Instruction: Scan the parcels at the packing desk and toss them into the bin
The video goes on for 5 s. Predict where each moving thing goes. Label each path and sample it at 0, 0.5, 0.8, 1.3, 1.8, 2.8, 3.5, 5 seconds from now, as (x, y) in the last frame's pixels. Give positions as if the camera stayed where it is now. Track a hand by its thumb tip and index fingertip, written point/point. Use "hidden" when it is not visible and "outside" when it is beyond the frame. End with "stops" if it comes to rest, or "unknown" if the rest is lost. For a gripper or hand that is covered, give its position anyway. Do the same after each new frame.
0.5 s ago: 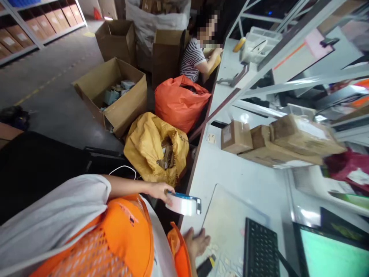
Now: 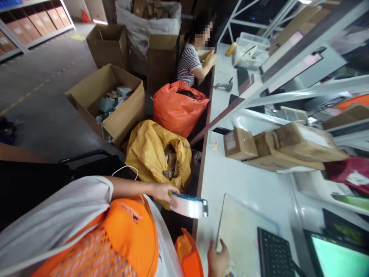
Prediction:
blue tape dispenser with clear tape roll: (188, 205) (146, 131) (142, 121) (144, 143) (141, 152) (96, 104) (75, 123) (125, 129)
large open cardboard box of small packages: (108, 104) (108, 104) (108, 104) (108, 104) (110, 94) (125, 85) stops
left hand: (176, 211)/(179, 199) (129, 132)/(141, 135) (124, 118)/(137, 121) (104, 127)/(111, 121) (106, 104)/(112, 104) (100, 94)/(110, 96) (115, 89)/(117, 90) (140, 106)/(140, 109)
right hand: (209, 233)/(213, 232) (154, 136)/(151, 135) (151, 125)/(150, 126) (149, 141)/(146, 143) (148, 151)/(146, 155) (100, 104)/(108, 110) (82, 123)/(91, 129) (124, 129)/(126, 136)

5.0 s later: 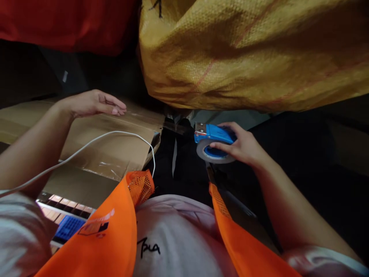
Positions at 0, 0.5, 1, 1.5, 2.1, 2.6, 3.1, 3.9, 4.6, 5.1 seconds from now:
blue tape dispenser with clear tape roll: (215, 143) (185, 127) (177, 132) (188, 132) (195, 150) (196, 157) (207, 153) (176, 127) (171, 136) (167, 138)
left hand: (118, 115)/(123, 108) (112, 106)/(115, 103) unknown
right hand: (209, 144)/(215, 128) (178, 126)/(183, 113) (172, 132)/(174, 119) (181, 131)/(185, 118) (193, 157)/(191, 140) (196, 164)/(196, 147) (202, 156)/(207, 142) (170, 128)/(173, 114) (168, 138)/(169, 125) (166, 141)/(168, 130)

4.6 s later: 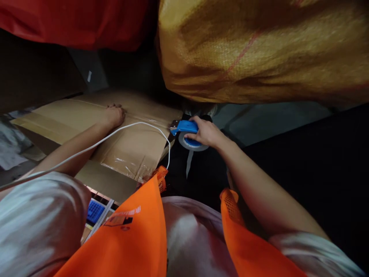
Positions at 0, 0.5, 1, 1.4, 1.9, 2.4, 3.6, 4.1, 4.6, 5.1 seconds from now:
blue tape dispenser with clear tape roll: (189, 134) (184, 136) (187, 130) (185, 127) (183, 127) (177, 130) (183, 148) (183, 148) (174, 143) (172, 135)
large open cardboard box of small packages: (107, 142) (107, 142) (107, 142) (107, 142) (107, 142) (107, 142) hidden hidden (139, 144) (131, 138)
left hand: (126, 113)/(125, 114) (157, 128)/(156, 119) (170, 145)/(161, 126) (173, 147)/(160, 124) (163, 145)/(158, 127) (157, 131)/(151, 123) unknown
right hand: (185, 135)/(188, 121) (183, 139)/(186, 127) (183, 131)/(185, 117) (181, 130)/(181, 111) (177, 132)/(177, 114) (173, 131)/(171, 115) (183, 147)/(185, 135) (184, 148)/(187, 135) (173, 144)/(176, 131) (174, 138)/(177, 122)

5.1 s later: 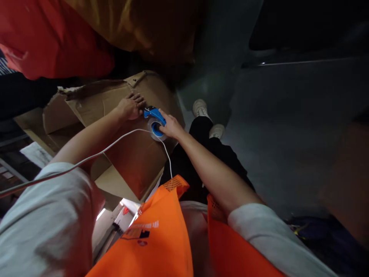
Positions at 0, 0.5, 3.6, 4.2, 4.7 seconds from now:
blue tape dispenser with clear tape roll: (156, 123) (172, 133) (185, 136) (228, 151) (316, 77)
left hand: (142, 110)/(145, 101) (138, 103)/(142, 94) (174, 74)/(171, 43) unknown
right hand: (159, 126)/(159, 109) (175, 136)/(173, 119) (184, 137)/(181, 130) (229, 150)/(235, 143) (317, 77)/(350, 53)

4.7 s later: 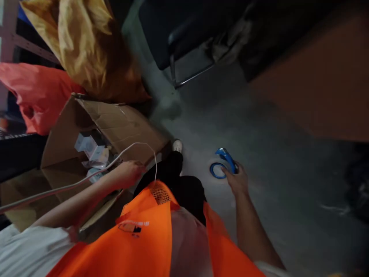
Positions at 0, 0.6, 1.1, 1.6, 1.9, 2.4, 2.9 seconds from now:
blue tape dispenser with clear tape roll: (222, 165) (183, 69) (140, 54) (120, 64) (123, 64) (122, 67) (119, 76)
left hand: (141, 173)/(145, 176) (83, 106)/(87, 105) (127, 62)/(134, 67) (111, 64)/(117, 71) (113, 65)/(118, 71) (117, 75)/(116, 73) (114, 81)/(115, 81)
right hand: (221, 166)/(231, 160) (184, 71)/(183, 58) (146, 57)/(135, 42) (132, 68)/(117, 52) (136, 67)/(121, 56) (133, 68)/(119, 57) (130, 76)/(116, 67)

